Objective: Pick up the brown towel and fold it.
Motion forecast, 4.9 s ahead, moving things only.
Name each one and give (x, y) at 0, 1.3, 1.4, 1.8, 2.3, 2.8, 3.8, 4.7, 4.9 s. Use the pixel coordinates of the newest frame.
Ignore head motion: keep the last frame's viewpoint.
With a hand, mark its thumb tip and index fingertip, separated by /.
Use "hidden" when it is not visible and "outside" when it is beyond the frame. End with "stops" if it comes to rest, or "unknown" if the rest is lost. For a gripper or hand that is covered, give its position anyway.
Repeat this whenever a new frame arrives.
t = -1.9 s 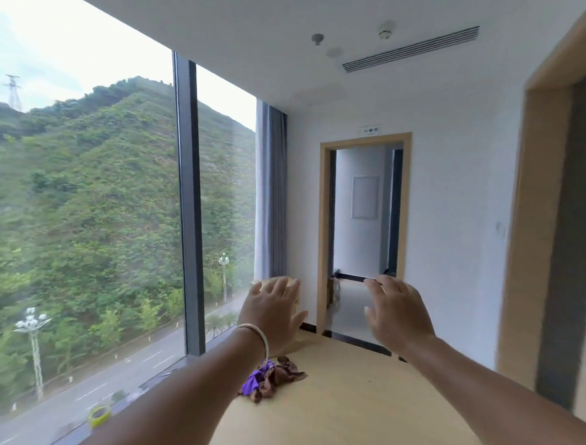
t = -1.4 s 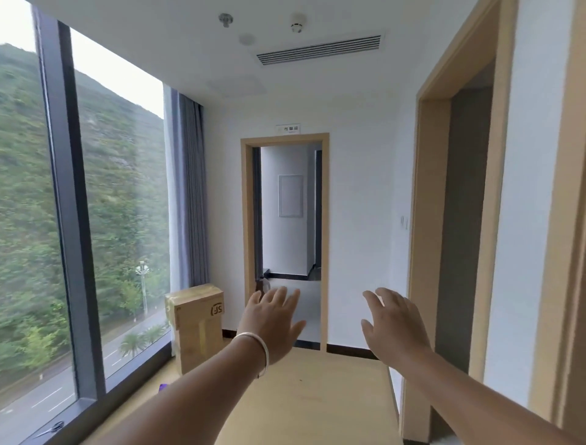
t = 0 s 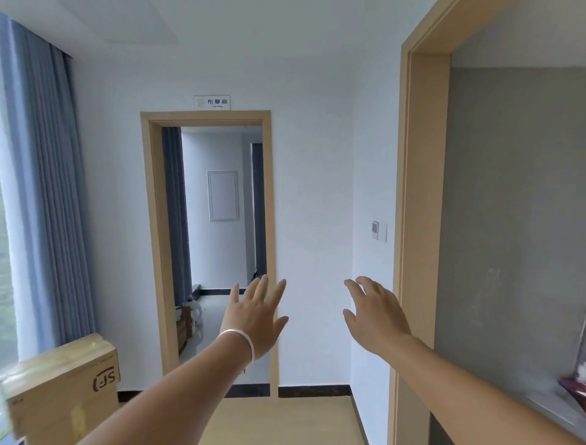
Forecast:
left hand: (288, 314)/(282, 276) (286, 247)/(284, 233) (276, 247)/(273, 234) (232, 248)/(227, 238) (166, 265)/(156, 255) (72, 299)/(53, 292) outside outside outside
right hand: (346, 305)/(347, 278) (312, 245)/(314, 235) (302, 246)/(303, 236) (254, 246)/(251, 238) (188, 258)/(182, 250) (103, 286)/(91, 279) (102, 440)/outside outside outside

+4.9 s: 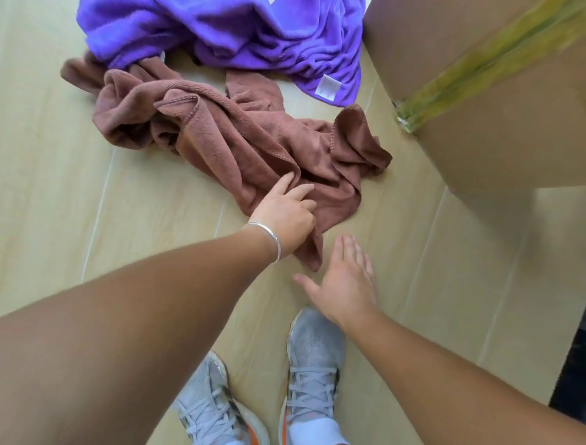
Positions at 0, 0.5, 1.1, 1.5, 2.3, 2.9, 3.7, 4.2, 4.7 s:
brown towel: (224, 147) (213, 134) hidden hidden outside outside (86, 349) (34, 348) (28, 349)
left hand: (309, 220)/(313, 221) (74, 163)/(110, 139) unknown
right hand: (297, 268)/(345, 230) (220, 192)/(253, 122) unknown

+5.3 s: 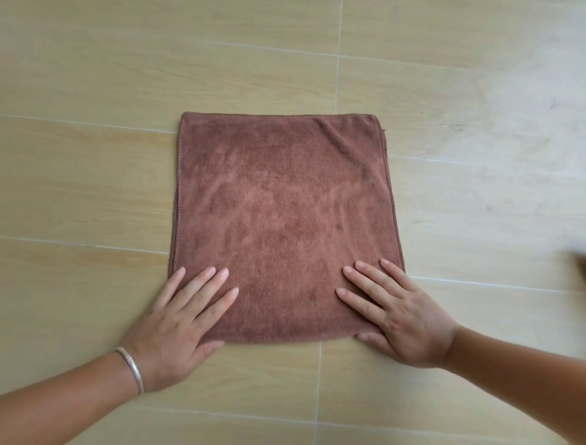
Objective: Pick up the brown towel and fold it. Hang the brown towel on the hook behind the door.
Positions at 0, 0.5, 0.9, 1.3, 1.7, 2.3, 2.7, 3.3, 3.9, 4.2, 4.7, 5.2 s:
brown towel: (286, 228) (285, 217) (353, 297) hidden hidden hidden hidden hidden hidden hidden hidden hidden
left hand: (226, 336)/(232, 287) (183, 330)/(195, 289) unknown
right hand: (357, 328)/(340, 283) (384, 321)/(369, 274) unknown

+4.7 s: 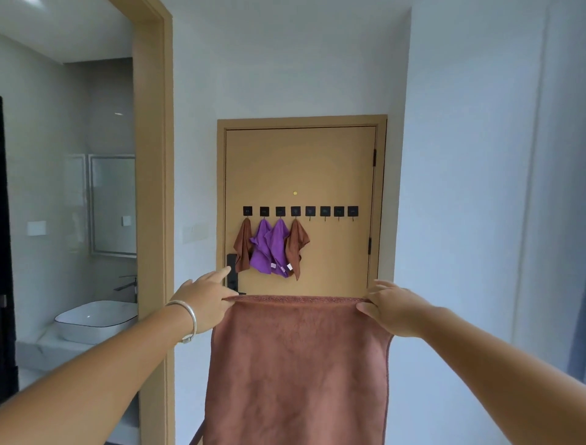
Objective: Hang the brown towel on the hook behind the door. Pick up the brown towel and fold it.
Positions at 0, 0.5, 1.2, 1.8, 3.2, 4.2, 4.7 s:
brown towel: (299, 372) (280, 303) (310, 267) (304, 249) (309, 237) stops
left hand: (234, 296)/(243, 295) (245, 261)/(252, 261) (279, 242)/(283, 242) (283, 231)/(286, 229) (302, 225)/(302, 225) (330, 223)/(332, 214) (358, 227)/(362, 217)
right hand: (357, 301)/(361, 307) (325, 266)/(331, 275) (334, 243)/(338, 249) (326, 232)/(330, 237) (318, 227)/(316, 226) (348, 226)/(347, 221) (374, 229)/(375, 221)

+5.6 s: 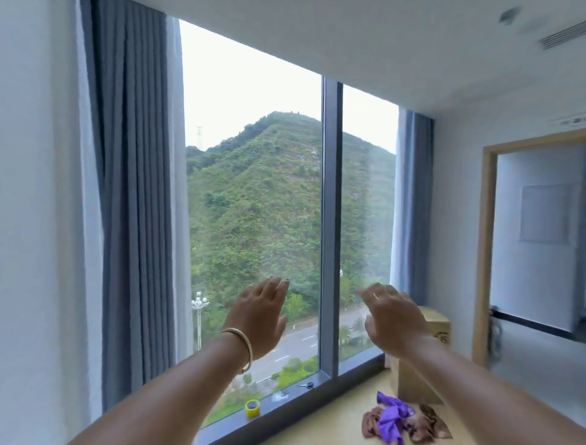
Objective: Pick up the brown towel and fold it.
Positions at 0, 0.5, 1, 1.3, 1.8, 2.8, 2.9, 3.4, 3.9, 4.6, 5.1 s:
left hand: (289, 312)/(287, 273) (493, 337)/(493, 301) outside outside outside outside outside outside outside (575, 269)/(567, 259) (497, 270)/(488, 261)
right hand: (372, 315)/(356, 288) outside outside outside outside outside outside outside outside outside (515, 267)/(508, 259)

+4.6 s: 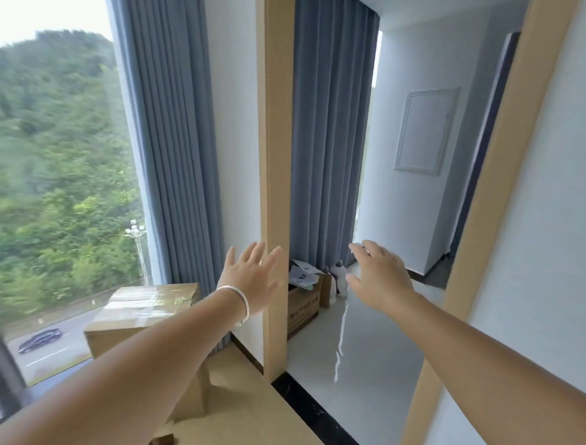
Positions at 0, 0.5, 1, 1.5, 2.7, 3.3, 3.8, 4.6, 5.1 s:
left hand: (283, 275)/(280, 242) (154, 262)/(146, 238) (61, 277)/(48, 258) (39, 345)/(20, 335) outside outside outside outside outside
right hand: (348, 271)/(352, 243) (204, 252)/(203, 230) (112, 266)/(107, 249) (88, 320)/(76, 312) outside (151, 436)/(151, 438) (130, 423)/(129, 430) outside outside

